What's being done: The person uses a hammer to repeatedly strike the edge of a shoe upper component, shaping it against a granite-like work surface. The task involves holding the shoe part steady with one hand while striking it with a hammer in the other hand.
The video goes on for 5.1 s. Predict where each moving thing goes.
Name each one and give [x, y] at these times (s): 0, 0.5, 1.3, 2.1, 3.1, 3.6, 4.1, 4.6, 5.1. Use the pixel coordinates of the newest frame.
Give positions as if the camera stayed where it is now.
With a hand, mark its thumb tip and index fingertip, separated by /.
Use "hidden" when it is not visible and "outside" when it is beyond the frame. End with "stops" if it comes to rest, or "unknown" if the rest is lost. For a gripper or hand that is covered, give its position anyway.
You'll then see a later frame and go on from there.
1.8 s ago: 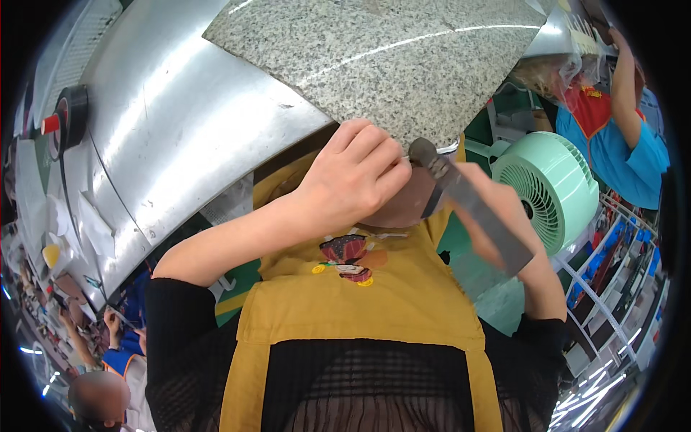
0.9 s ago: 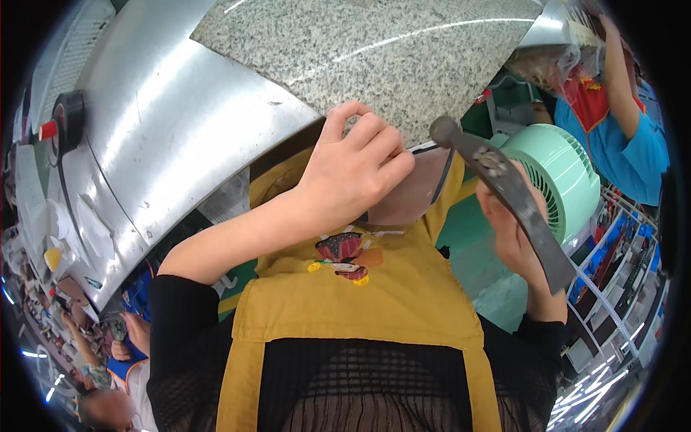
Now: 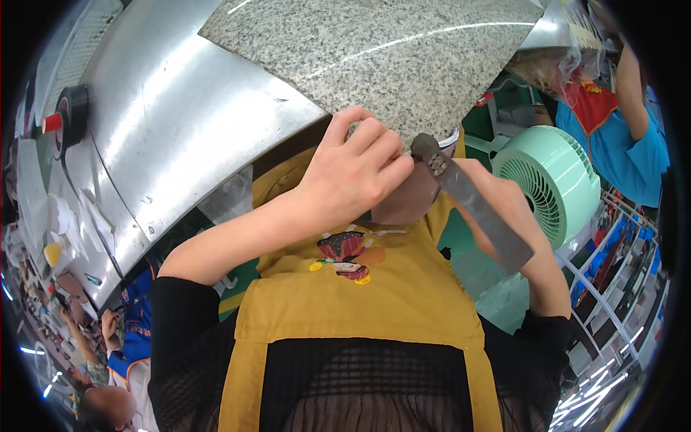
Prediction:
metal cobbler's hammer: [459, 186] [487, 168] [500, 175] [451, 187] [506, 162] [481, 160] [485, 176] [458, 181] [454, 180]
left hand: [382, 166]/[399, 157] [381, 157]/[394, 153] [383, 166]/[401, 157] [384, 169]/[395, 161] [402, 167]/[400, 154] [391, 160]/[400, 154] [391, 170]/[405, 153] [389, 173]/[404, 154] [362, 168]/[377, 155]
right hand: [459, 200]/[447, 161] [461, 189]/[450, 154] [471, 186]/[466, 159] [459, 191]/[449, 173] [489, 180]/[481, 165] [472, 172]/[465, 151] [466, 192]/[455, 155] [459, 192]/[448, 161] [456, 203]/[448, 169]

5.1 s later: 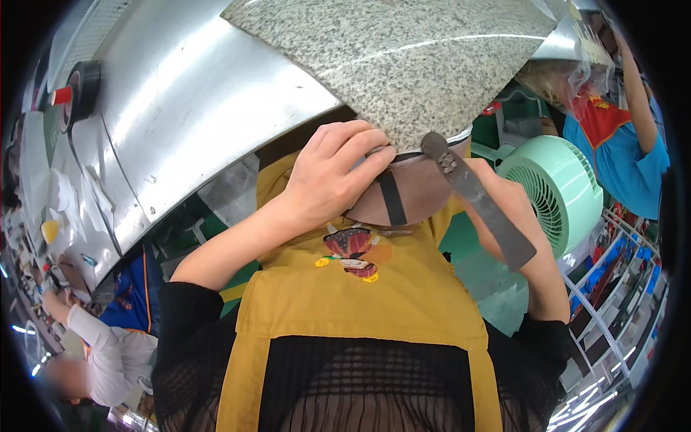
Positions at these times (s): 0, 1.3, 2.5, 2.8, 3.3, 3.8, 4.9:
metal cobbler's hammer: [463, 180] [471, 177] [486, 169] [476, 176] [512, 171] [500, 177] [498, 186]
left hand: [372, 162]/[388, 150] [384, 169]/[382, 158] [402, 160]/[416, 153] [398, 163]/[411, 153] [400, 166]/[409, 157] [392, 166]/[410, 157] [391, 169]/[403, 160]
right hand: [463, 203]/[457, 168] [459, 196]/[458, 169] [477, 184]/[476, 163] [471, 194]/[466, 160] [472, 197]/[469, 159] [470, 196]/[467, 159] [459, 206]/[454, 165]

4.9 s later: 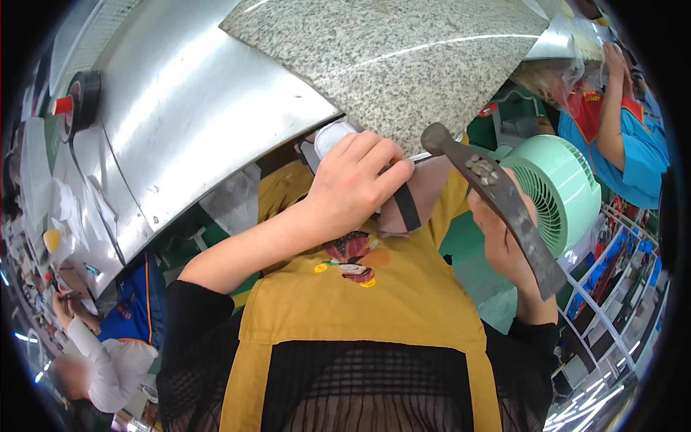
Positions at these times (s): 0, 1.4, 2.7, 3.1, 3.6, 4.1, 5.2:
metal cobbler's hammer: [494, 187] [480, 142] [449, 178] [443, 177] [407, 161] [411, 153] [429, 175]
brown shoe upper with black straps: [389, 194] [392, 188] [396, 189] [397, 189] [404, 176] [411, 152] [400, 186]
left hand: [390, 174]/[401, 165] [408, 160]/[406, 155] [401, 153]/[407, 147] [400, 154]/[406, 146] [370, 153]/[380, 138] [355, 149]/[354, 127] [381, 157]/[389, 146]
right hand: [457, 208]/[450, 168] [472, 144]/[482, 134] [446, 184]/[460, 160] [437, 185]/[456, 162] [406, 186]/[433, 165] [398, 188]/[426, 172] [432, 187]/[446, 165]

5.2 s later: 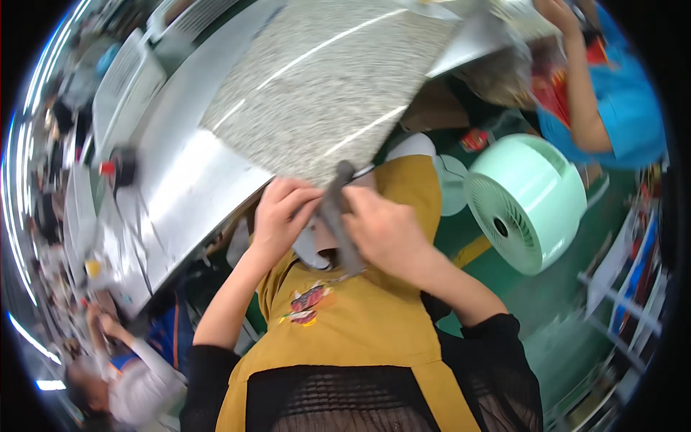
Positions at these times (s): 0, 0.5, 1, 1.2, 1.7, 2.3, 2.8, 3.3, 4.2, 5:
metal cobbler's hammer: [335, 211] [382, 180] [372, 182] [361, 196] [353, 205] [355, 206] [347, 209] [368, 196] [377, 190] [350, 205]
left hand: [313, 204]/[315, 195] [325, 210]/[332, 198] [321, 214]/[325, 207] [321, 212]/[324, 207] [320, 217]/[327, 204] [324, 215]/[323, 202] [319, 219]/[326, 204] [322, 216]/[317, 208] [316, 216]/[329, 199] [322, 214]/[316, 208]
right hand: [341, 220]/[351, 200] [371, 200]/[367, 186] [366, 213]/[352, 188] [369, 218]/[353, 192] [361, 215]/[352, 197] [357, 217]/[354, 201] [356, 215]/[349, 198] [356, 228]/[340, 200] [368, 214]/[355, 191] [350, 233]/[339, 204]

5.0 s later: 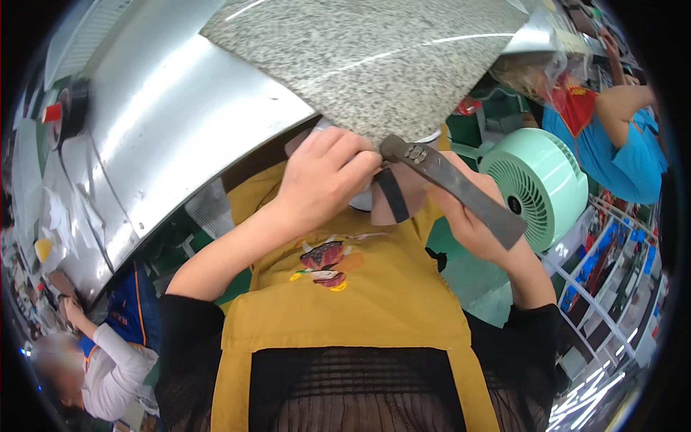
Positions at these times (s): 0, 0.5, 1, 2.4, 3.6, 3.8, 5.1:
metal cobbler's hammer: [441, 173] [454, 169] [423, 64] [435, 57] stops
brown shoe upper with black straps: [376, 186] [380, 186] [378, 182] [360, 200] [461, 40] [436, 29] outside
left hand: [368, 169]/[370, 163] [366, 166]/[370, 160] [370, 165]/[370, 159] [355, 208]/[368, 196] outside outside [93, 90]/[88, 43]
right hand: [426, 203]/[421, 168] [436, 182]/[429, 158] [434, 76]/[445, 53] [412, 197]/[412, 174] [567, 85]/[574, 36] [537, 39]/[521, 4] unknown

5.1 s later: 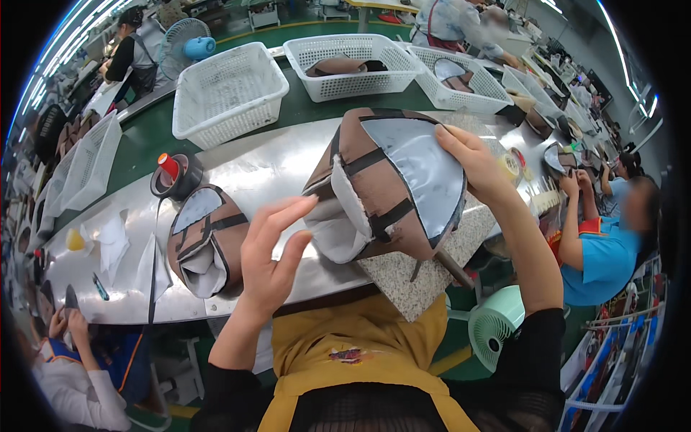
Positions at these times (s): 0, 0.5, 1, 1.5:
brown shoe upper with black straps: [387, 184] [385, 194] [363, 204] [352, 236]
left hand: [307, 230]/[309, 200] [379, 256]/[395, 210] [372, 245]/[396, 225] [365, 269]/[383, 252]
right hand: [438, 127]/[420, 138] [433, 156]/[415, 161] [449, 198]/[438, 193] [429, 257]/[434, 231]

